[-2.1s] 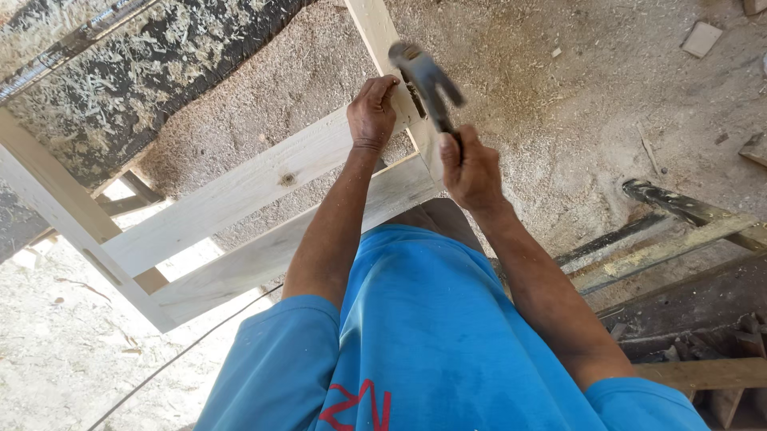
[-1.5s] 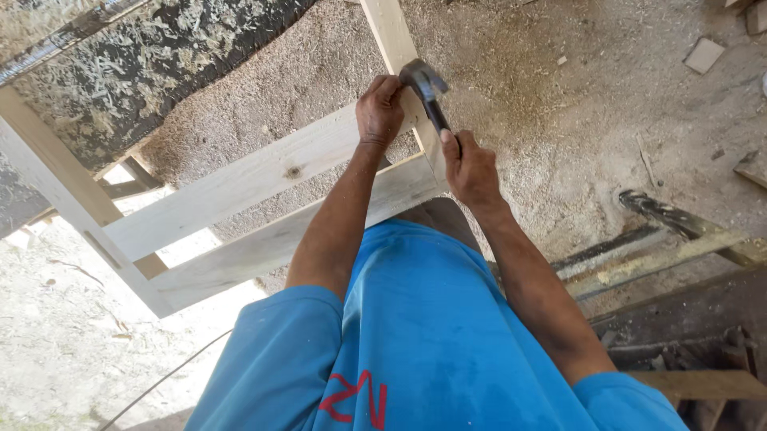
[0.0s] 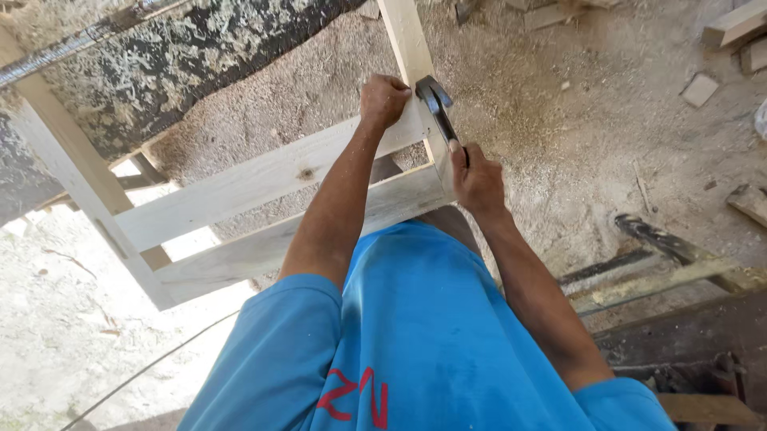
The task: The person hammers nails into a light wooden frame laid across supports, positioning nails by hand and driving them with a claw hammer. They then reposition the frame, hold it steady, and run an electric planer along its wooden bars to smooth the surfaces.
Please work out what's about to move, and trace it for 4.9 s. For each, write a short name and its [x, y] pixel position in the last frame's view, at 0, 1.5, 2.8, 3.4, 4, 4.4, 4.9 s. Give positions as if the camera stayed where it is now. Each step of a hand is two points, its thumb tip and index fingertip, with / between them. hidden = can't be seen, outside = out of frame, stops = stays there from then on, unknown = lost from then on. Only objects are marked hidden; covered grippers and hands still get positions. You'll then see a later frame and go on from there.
black claw hammer: [440, 116] [450, 138] [485, 235] [431, 232] [431, 237] [456, 233] [464, 218]
left hand: [411, 91]/[409, 86] [414, 91]/[411, 88] [431, 256]/[437, 247] [414, 182]/[413, 178] [407, 169]/[408, 166] [425, 169]/[429, 166] [441, 170]/[444, 169]
right hand: [453, 147]/[458, 154] [453, 162]/[461, 171] [450, 249]/[449, 258] [413, 222]/[411, 235] [416, 237]/[410, 246] [445, 254]/[417, 263] [457, 248]/[434, 256]

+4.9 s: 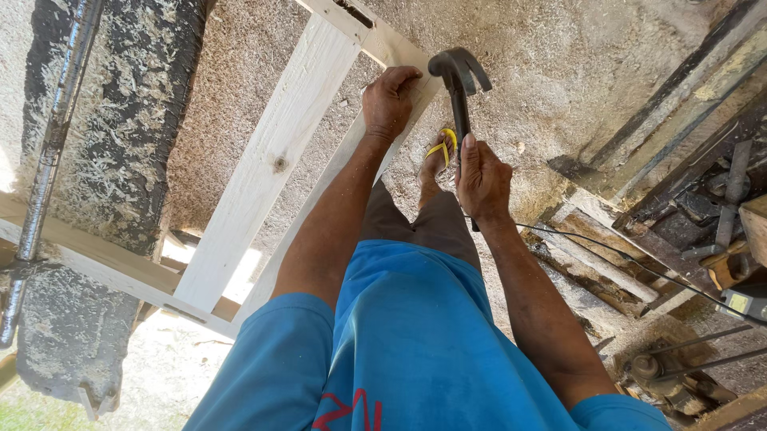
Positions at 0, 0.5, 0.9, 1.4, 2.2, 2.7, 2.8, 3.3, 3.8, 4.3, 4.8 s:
black claw hammer: [459, 103] [440, 115] [496, 149] [499, 151] [565, 180] [441, 106] [439, 102] [449, 100] [464, 106] [457, 72] [455, 101]
left hand: [416, 75]/[418, 72] [418, 79]/[420, 80] [421, 78]/[422, 78] [394, 68]/[379, 82] [407, 66]/[398, 89] [404, 58]/[400, 100] [408, 57]/[401, 98] [418, 55]/[408, 98] [412, 60]/[407, 97] [395, 52]/[401, 88] [401, 72]/[406, 102]
right hand: [470, 138]/[456, 165] [453, 148]/[451, 161] [474, 177]/[470, 176] [478, 181]/[472, 189] [529, 219]/[508, 205] [458, 143]/[468, 155] [454, 127]/[470, 147] [466, 123]/[482, 144] [483, 129]/[489, 144] [476, 116]/[496, 133] [474, 109]/[498, 111]

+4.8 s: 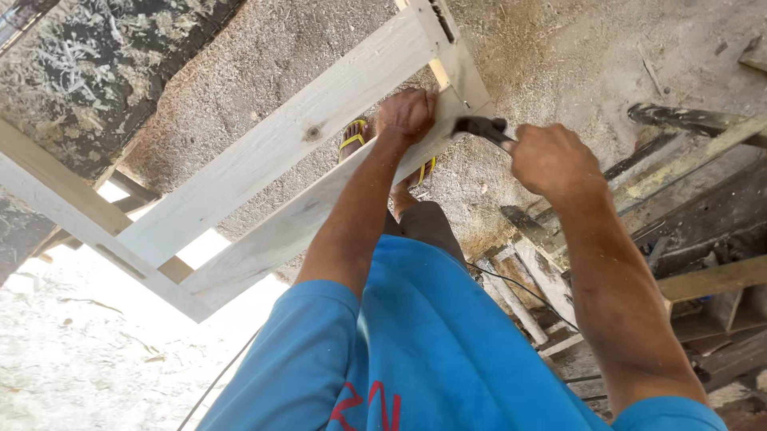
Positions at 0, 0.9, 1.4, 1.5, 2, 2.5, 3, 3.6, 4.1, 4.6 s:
black claw hammer: [493, 133] [495, 94] [492, 118] [497, 117] [490, 141] [502, 142] [559, 184] [467, 152] [480, 144] [483, 164]
left hand: [434, 87]/[423, 115] [442, 87]/[434, 114] [440, 87]/[424, 116] [445, 87]/[421, 117] [448, 74]/[423, 106] [448, 77]/[423, 106] [451, 76]/[425, 104] [450, 78]/[423, 99] [448, 80]/[423, 103] [458, 88]/[443, 80]
right hand: [511, 146]/[523, 155] [518, 103]/[525, 138] [507, 138]/[517, 154] [515, 148]/[530, 158] [500, 176]/[497, 182] [505, 189]/[492, 191] [531, 228]/[510, 223] [476, 191]/[470, 200] [482, 189]/[472, 193] [479, 199]/[462, 216]

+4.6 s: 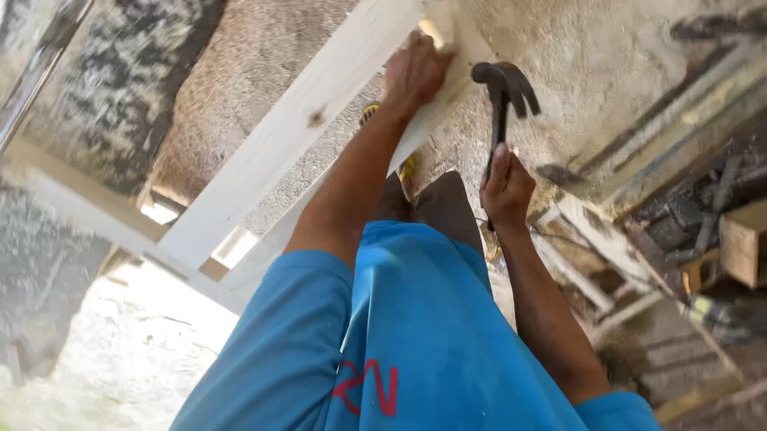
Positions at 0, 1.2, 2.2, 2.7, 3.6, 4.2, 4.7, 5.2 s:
black claw hammer: [500, 115] [190, 309] [98, 327] [40, 375] [20, 408] [83, 430] [48, 430] outside
left hand: [461, 41]/[444, 37] [148, 319]/[176, 305] [174, 402]/[189, 386] outside/[158, 417] [71, 369]/[86, 360] [120, 373]/[135, 356] [98, 368]/[113, 352] [113, 382]/[124, 371]
right hand: [502, 152]/[488, 175] [225, 322]/[243, 303] [118, 342]/[147, 323] [64, 380]/[86, 356] [37, 426]/[72, 420] outside outside outside

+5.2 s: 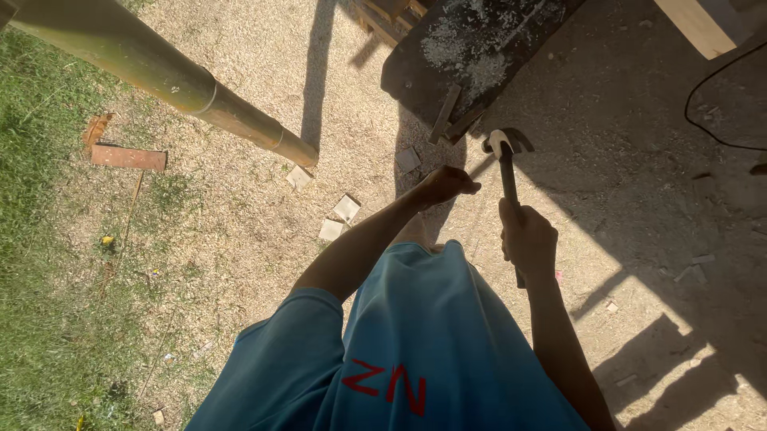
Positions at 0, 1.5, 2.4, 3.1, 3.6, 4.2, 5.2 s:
black claw hammer: [507, 175] [580, 115] [645, 55] [707, 97] [710, 106] [711, 86] outside
small metal nail: hidden hidden hidden [590, 51] [633, 38] hidden hidden
left hand: [483, 184]/[474, 191] [509, 168]/[518, 159] [582, 79]/[587, 82] [590, 50]/[596, 48] [627, 37]/[634, 35] [670, 62]/[674, 63] [670, 67]/[670, 69]
right hand: [499, 199]/[501, 227] [535, 150]/[538, 164] [632, 82]/[624, 110] [693, 107]/[665, 128] [693, 114]/[666, 126] [704, 95]/[672, 107] outside/[746, 99]

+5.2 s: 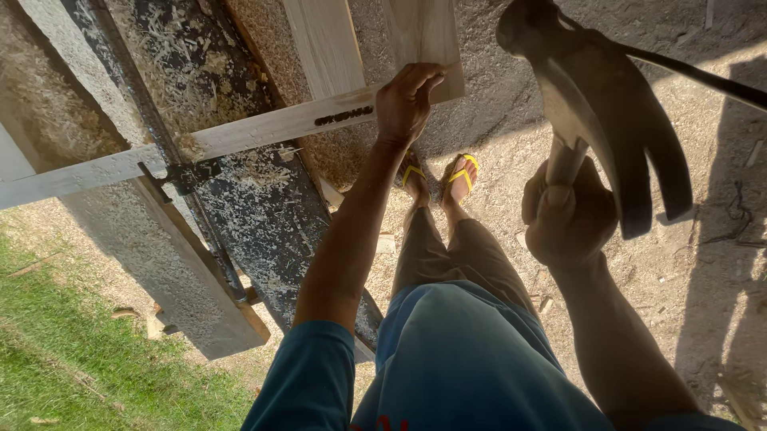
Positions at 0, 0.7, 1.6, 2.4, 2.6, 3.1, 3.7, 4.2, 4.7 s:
black claw hammer: [573, 138] [472, 111] [472, 112] [584, 199] [470, 102] [516, 99] [613, 183] [516, 114] [462, 79]
left hand: [438, 73]/[441, 72] [439, 76]/[436, 77] [444, 75]/[439, 77] [414, 47]/[405, 54] [416, 49]/[407, 63] [419, 40]/[409, 63] [419, 49]/[411, 67] [418, 49]/[412, 63] [380, 99]/[427, 77]
right hand: [561, 179]/[537, 176] [482, 148]/[487, 159] [484, 148]/[491, 163] [534, 195]/[512, 196] [485, 140]/[491, 152] [513, 141]/[520, 133] [531, 159]/[525, 155] [513, 138]/[508, 145] [443, 149]/[441, 125]

